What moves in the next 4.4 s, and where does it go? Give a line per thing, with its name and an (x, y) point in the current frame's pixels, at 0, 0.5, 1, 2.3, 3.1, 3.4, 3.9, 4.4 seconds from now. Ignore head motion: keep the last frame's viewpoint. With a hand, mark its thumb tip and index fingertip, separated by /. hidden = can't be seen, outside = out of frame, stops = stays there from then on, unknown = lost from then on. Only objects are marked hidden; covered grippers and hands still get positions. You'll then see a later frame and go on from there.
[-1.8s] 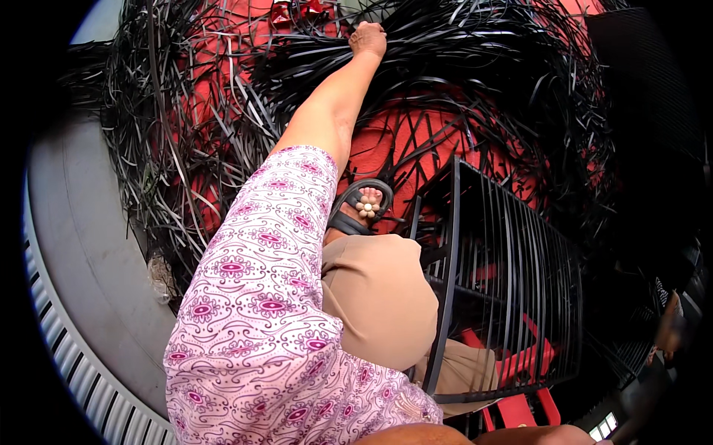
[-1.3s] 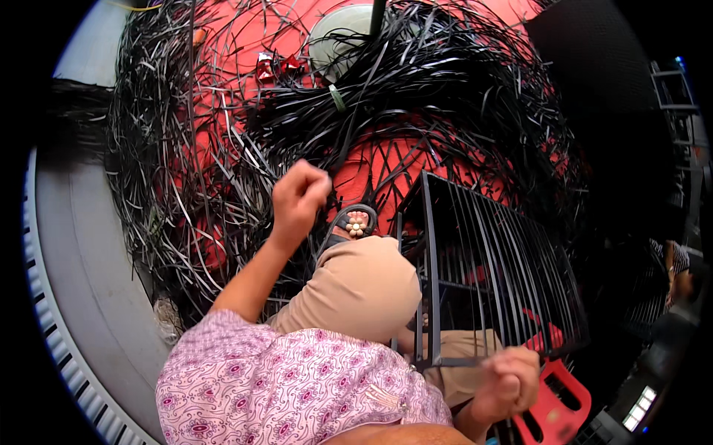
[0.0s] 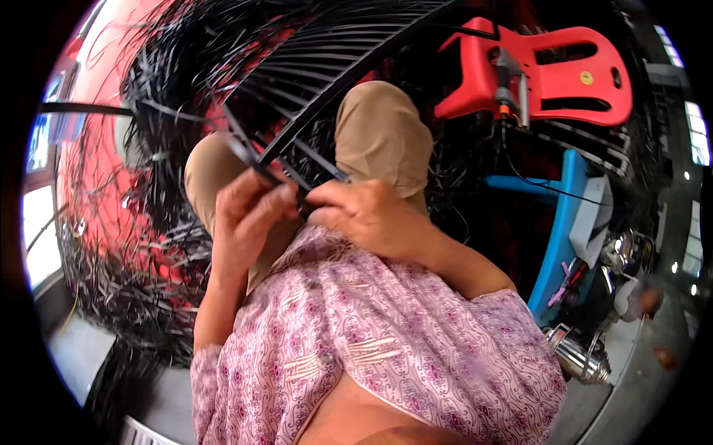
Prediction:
black metal furniture frame with woven strips: (317, 72) (317, 72) (317, 72) (317, 72) (317, 72) (317, 72) (317, 72) (334, 76)
long black plastic rattan strip: (254, 159) (255, 97) (260, 100) (277, 94) (272, 93) (273, 92) (276, 101) (261, 116)
gray and red pneumatic staple gun: (509, 80) (507, 82) (515, 87) (347, 62) (314, 66) (309, 68) (411, 39) (533, 65)
left hand: (287, 187)/(291, 184) (274, 106)/(271, 115) (286, 110)/(279, 117) (302, 114)/(291, 121) (298, 114)/(289, 118) (299, 117)/(290, 120) (297, 119)/(281, 117) (306, 142)/(293, 121)
right hand: (317, 216)/(316, 202) (514, 82)/(529, 79) (506, 88)/(520, 84) (297, 62)/(330, 58) (257, 74)/(293, 69) (249, 83)/(283, 78) (341, 10)/(366, 27) (524, 65)/(529, 63)

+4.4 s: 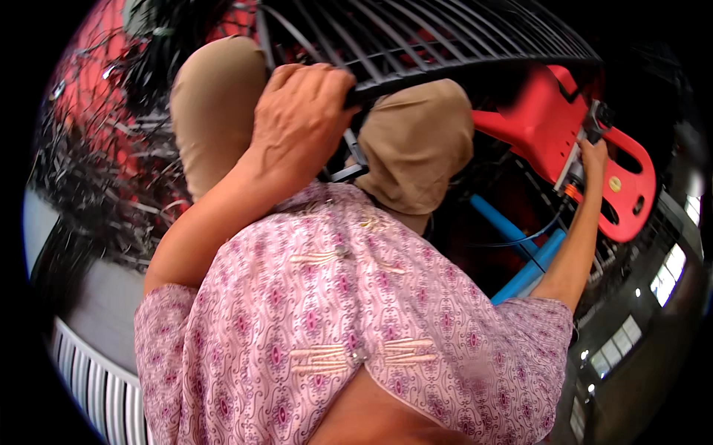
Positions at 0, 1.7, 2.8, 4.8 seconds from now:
long black plastic rattan strip: (312, 50) (496, 168) (451, 101) (599, 185)
gray and red pneumatic staple gun: (586, 145) (555, 149) stops
left hand: (351, 110)/(352, 79) (356, 59)/(342, 66) (362, 73)/(343, 87) (361, 64)/(351, 63)

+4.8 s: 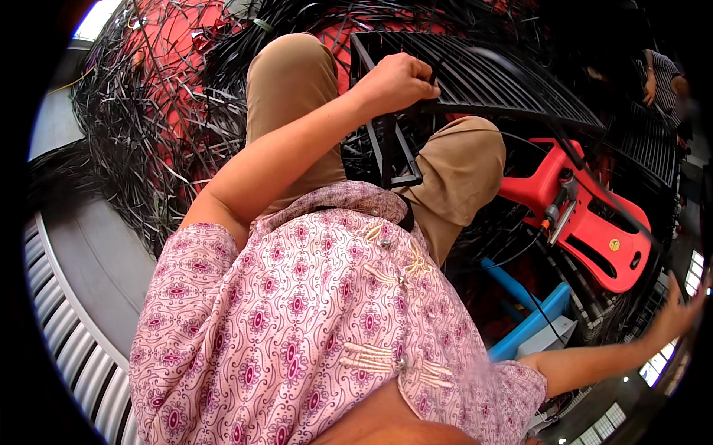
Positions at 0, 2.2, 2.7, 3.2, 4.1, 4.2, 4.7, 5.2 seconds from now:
long black plastic rattan strip: (596, 184) (533, 145) (444, 67) (432, 78) stops
left hand: (434, 91)/(426, 90) (436, 97)/(431, 95) (439, 100)/(424, 105) (439, 100)/(425, 106) (438, 99)/(429, 108) stops

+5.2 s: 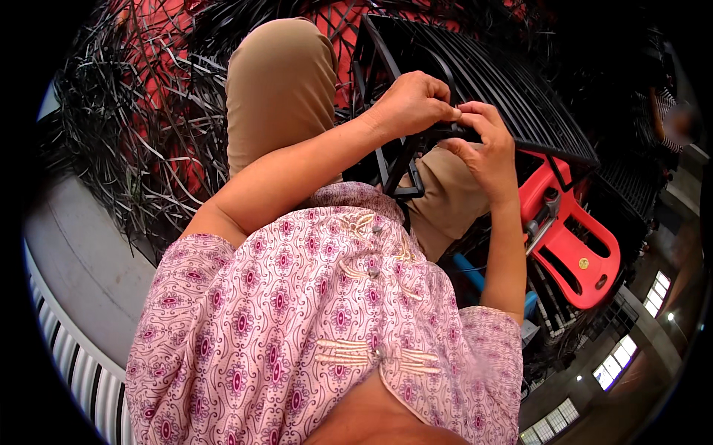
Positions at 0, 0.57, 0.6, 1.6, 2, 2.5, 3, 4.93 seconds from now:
black metal furniture frame with woven strips: (474, 87) (474, 87) (474, 87) (459, 66) (478, 88) (490, 105) (492, 104) (466, 18)
long black plastic rattan strip: (451, 87) (463, 105) (462, 104) (449, 19) (440, 20) (462, 32) (465, 31) (399, 53)
left hand: (456, 116)/(444, 116) (460, 102)/(451, 104) (459, 95)/(450, 97) outside (381, 8)/(389, 4) (385, 19)/(399, 11) (392, 19)/(400, 14) (396, 47)/(398, 59)
right hand: (447, 144)/(459, 120) (452, 131)/(455, 117) (453, 128)/(455, 113) (468, 52)/(475, 41) (570, 99)/(594, 91) (593, 105)/(618, 99) (608, 92)/(633, 83) outside

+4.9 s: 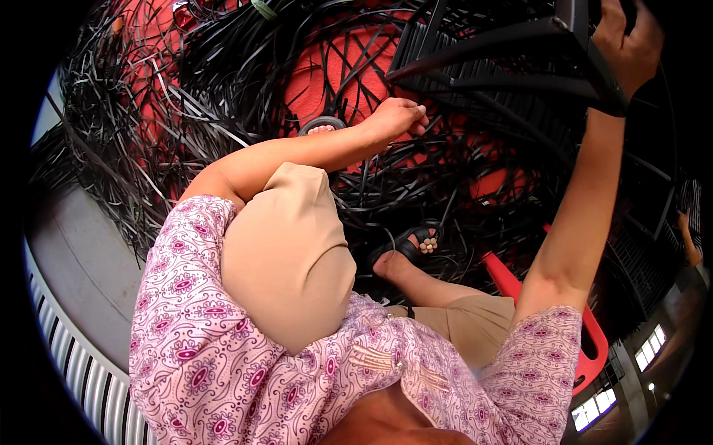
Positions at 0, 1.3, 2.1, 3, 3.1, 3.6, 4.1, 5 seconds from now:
black metal furniture frame with woven strips: (524, 72) (533, 95) (559, 99) (559, 99) (559, 99) (559, 99) (559, 99) (529, 93)
long black plastic rattan strip: (429, 117) (414, 139) (468, 92) (481, 92) (463, 132) (451, 169) (450, 282) (432, 280)
left hand: (426, 109)/(426, 123) (568, 126)/(549, 172) (618, 61)/(614, 91) (601, 57)/(577, 81) (505, 114)/(511, 103) (468, 107)/(464, 102) (441, 249)/(452, 248) outside

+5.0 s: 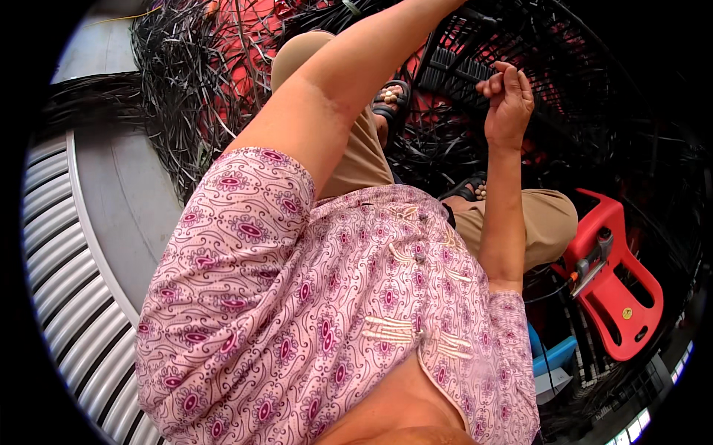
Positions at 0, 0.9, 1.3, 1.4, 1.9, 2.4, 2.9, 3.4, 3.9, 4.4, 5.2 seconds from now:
black metal furniture frame with woven strips: (535, 61) (508, 56) (494, 51) (495, 55) (492, 56) (488, 49) (503, 57) stops
long black plastic rattan strip: (488, 76) (473, 112) (416, 124) (415, 124) (416, 123) (414, 124) (409, 120) (414, 125) stops
right hand: (498, 62)/(482, 59) (444, 115)/(442, 122) (425, 102)/(427, 101) (422, 100)/(423, 101) (424, 96)/(425, 100) (421, 98)/(422, 100) (427, 96)/(425, 98) stops

